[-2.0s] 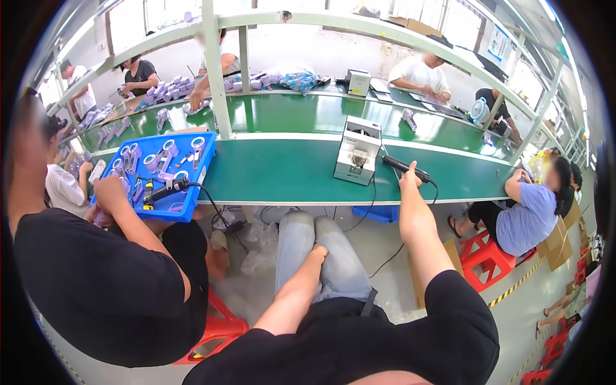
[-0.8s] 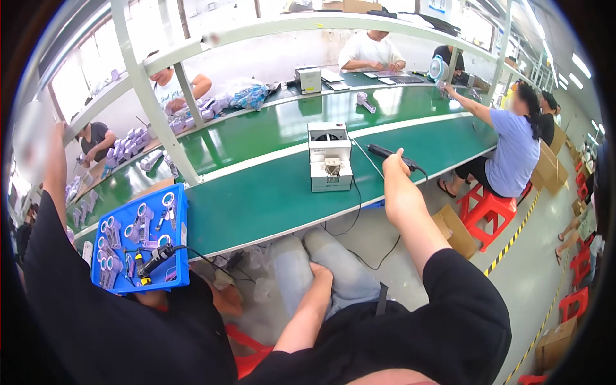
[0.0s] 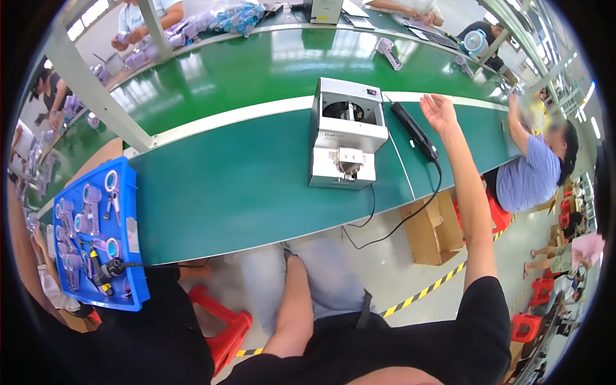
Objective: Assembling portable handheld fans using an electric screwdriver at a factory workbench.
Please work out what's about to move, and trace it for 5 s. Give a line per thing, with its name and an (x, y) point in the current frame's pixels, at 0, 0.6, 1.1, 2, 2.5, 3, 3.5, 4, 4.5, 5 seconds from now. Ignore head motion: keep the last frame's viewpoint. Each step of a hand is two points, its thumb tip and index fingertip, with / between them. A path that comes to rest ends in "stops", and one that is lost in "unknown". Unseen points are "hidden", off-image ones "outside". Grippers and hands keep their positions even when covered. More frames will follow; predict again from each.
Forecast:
black electric screwdriver: (414, 131) (414, 131) (414, 131) (414, 131) (425, 130) (439, 115) (414, 121) (390, 114) (347, 121) (291, 120)
lilac handheld fan: (389, 53) (382, 51) (365, 72) (237, 187) (256, 186) (270, 186) stops
left hand: (272, 232)/(270, 220) (287, 222)/(289, 210) (290, 247)/(290, 242) (277, 228)/(258, 201) (282, 226)/(274, 206) (289, 229)/(276, 197) unknown
right hand: (432, 95)/(426, 95) (382, 64)/(395, 65) (382, 66)/(374, 80) (397, 164)/(420, 156) (440, 134)/(456, 139) (434, 93)/(476, 96) (381, 106)/(466, 78) (360, 104)/(429, 56) (319, 105)/(398, 54) (253, 123)/(311, 54)

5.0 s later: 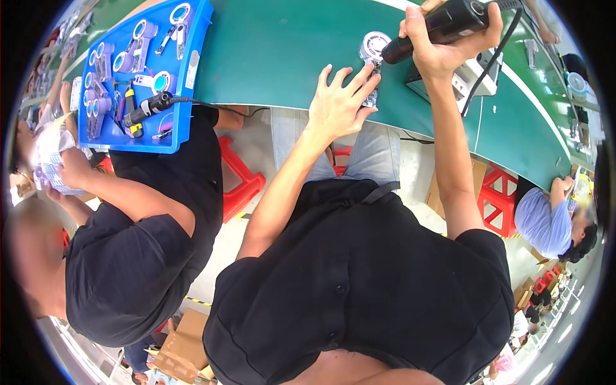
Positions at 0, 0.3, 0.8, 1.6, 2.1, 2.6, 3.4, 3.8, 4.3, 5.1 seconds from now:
black electric screwdriver: (438, 27) (436, 28) (433, 40) (517, 92) (495, 76) (421, 30) (416, 30) (521, 88) (512, 85) (480, 87)
lilac handheld fan: (373, 64) (372, 63) (374, 64) (375, 64) (373, 63) (376, 64) (375, 64) (360, 58) (373, 67) (369, 69)
left hand: (373, 110)/(378, 77) (372, 110)/(378, 77) (373, 111)/(379, 78) (372, 108)/(377, 76) (373, 108)/(378, 76) (376, 109)/(381, 78) (376, 109)/(382, 78) (385, 97)/(373, 68) (387, 113)/(390, 87) (383, 108)/(393, 95)
right hand: (414, 9)/(497, 5) (413, 13)/(499, 9) (403, 23)/(471, 29) (500, 56)/(557, 79) (489, 44)/(545, 60) (397, 6)/outside (395, 10)/outside (513, 51)/(571, 84) (499, 51)/(557, 70) (456, 62)/(528, 76)

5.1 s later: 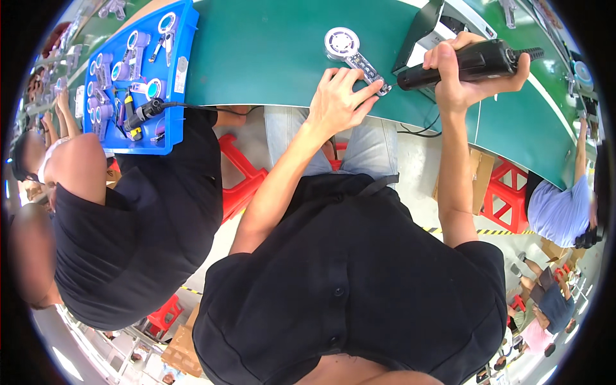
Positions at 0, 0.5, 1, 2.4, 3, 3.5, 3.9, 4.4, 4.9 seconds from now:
black electric screwdriver: (460, 64) (454, 77) (456, 73) (493, 59) (457, 66) (449, 78) (450, 71) stops
right hand: (441, 42)/(525, 53) (431, 61)/(493, 71) (437, 54)/(499, 65) (471, 29)/(537, 35) (422, 43)/(496, 44) (406, 58)/(480, 78) (404, 60)/(479, 56) (408, 62)/(483, 56) (408, 63)/(484, 56)

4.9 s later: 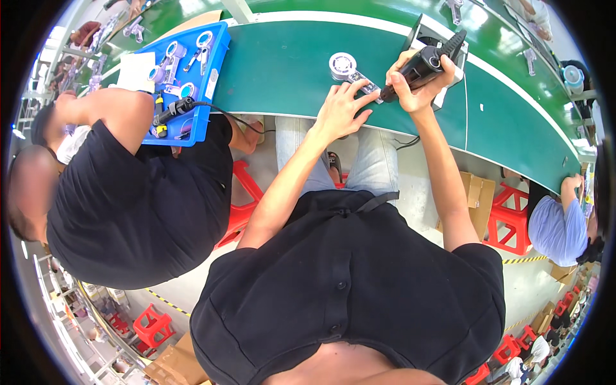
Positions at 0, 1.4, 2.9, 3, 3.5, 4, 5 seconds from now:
black electric screwdriver: (416, 70) (499, 137) (455, 54) (456, 51) (441, 49) (401, 37) (459, 43)
lilac handheld fan: (353, 76) outside hidden hidden hidden hidden hidden
lilac handheld fan: (454, 10) (454, 10) (361, 75) (363, 75) (362, 75) stops
left hand: (368, 113)/(375, 95) (371, 1)/outside (362, 119)/(364, 90) (364, 120)/(368, 90) (366, 118)/(369, 90) unknown
right hand: (385, 72)/(437, 51) (511, 138)/(539, 166) (431, 39)/(487, 28) (434, 37)/(487, 24) (428, 30)/(481, 20) (380, 29)/(430, 9) (436, 23)/(489, 15)

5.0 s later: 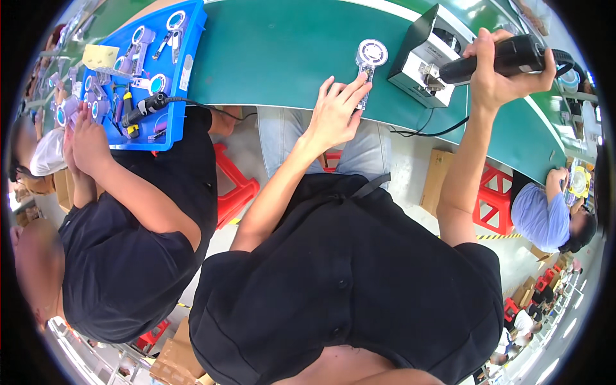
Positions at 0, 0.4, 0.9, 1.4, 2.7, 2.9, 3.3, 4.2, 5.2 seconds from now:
black electric screwdriver: (495, 61) (483, 63) (427, 40) (403, 32) (483, 69) (502, 79) (487, 64) (460, 85) (491, 71)
left hand: (360, 114)/(371, 84) (360, 113)/(371, 87) (362, 113)/(372, 87) (362, 114)/(371, 87) (384, 109)/(391, 95) (383, 109)/(390, 95) unknown
right hand: (473, 31)/(535, 47) (467, 38)/(526, 43) (403, 20)/(477, 19) (370, 18)/(435, 4) (474, 43)/(529, 53) (489, 49)/(546, 70) (475, 37)/(531, 46) (444, 64)/(508, 72) (477, 43)/(536, 62)

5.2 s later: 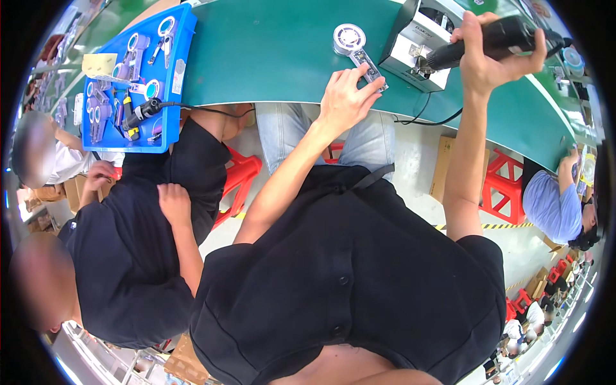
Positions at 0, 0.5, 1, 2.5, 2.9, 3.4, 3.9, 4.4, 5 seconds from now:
black electric screwdriver: (484, 44) (461, 46) (444, 65) (508, 154) (509, 170) (510, 188) (516, 105) (471, 32) (431, 42)
lilac handheld fan: (359, 55) (360, 55) (360, 54) outside outside outside hidden hidden hidden
lilac handheld fan: outside outside outside outside outside outside (352, 66) stops
left hand: (377, 96)/(383, 82) (377, 96)/(383, 81) (378, 96)/(382, 80) outside outside outside (354, 99)/(353, 75) (359, 111)/(361, 81) (357, 110)/(363, 81)
right hand: (466, 15)/(532, 31) (452, 20)/(508, 15) (420, 47)/(500, 50) (512, 149)/(535, 186) (513, 165)/(534, 203) (509, 177)/(541, 217) (518, 70)/(581, 135) (449, 4)/(519, 3) (405, 17)/(492, 24)

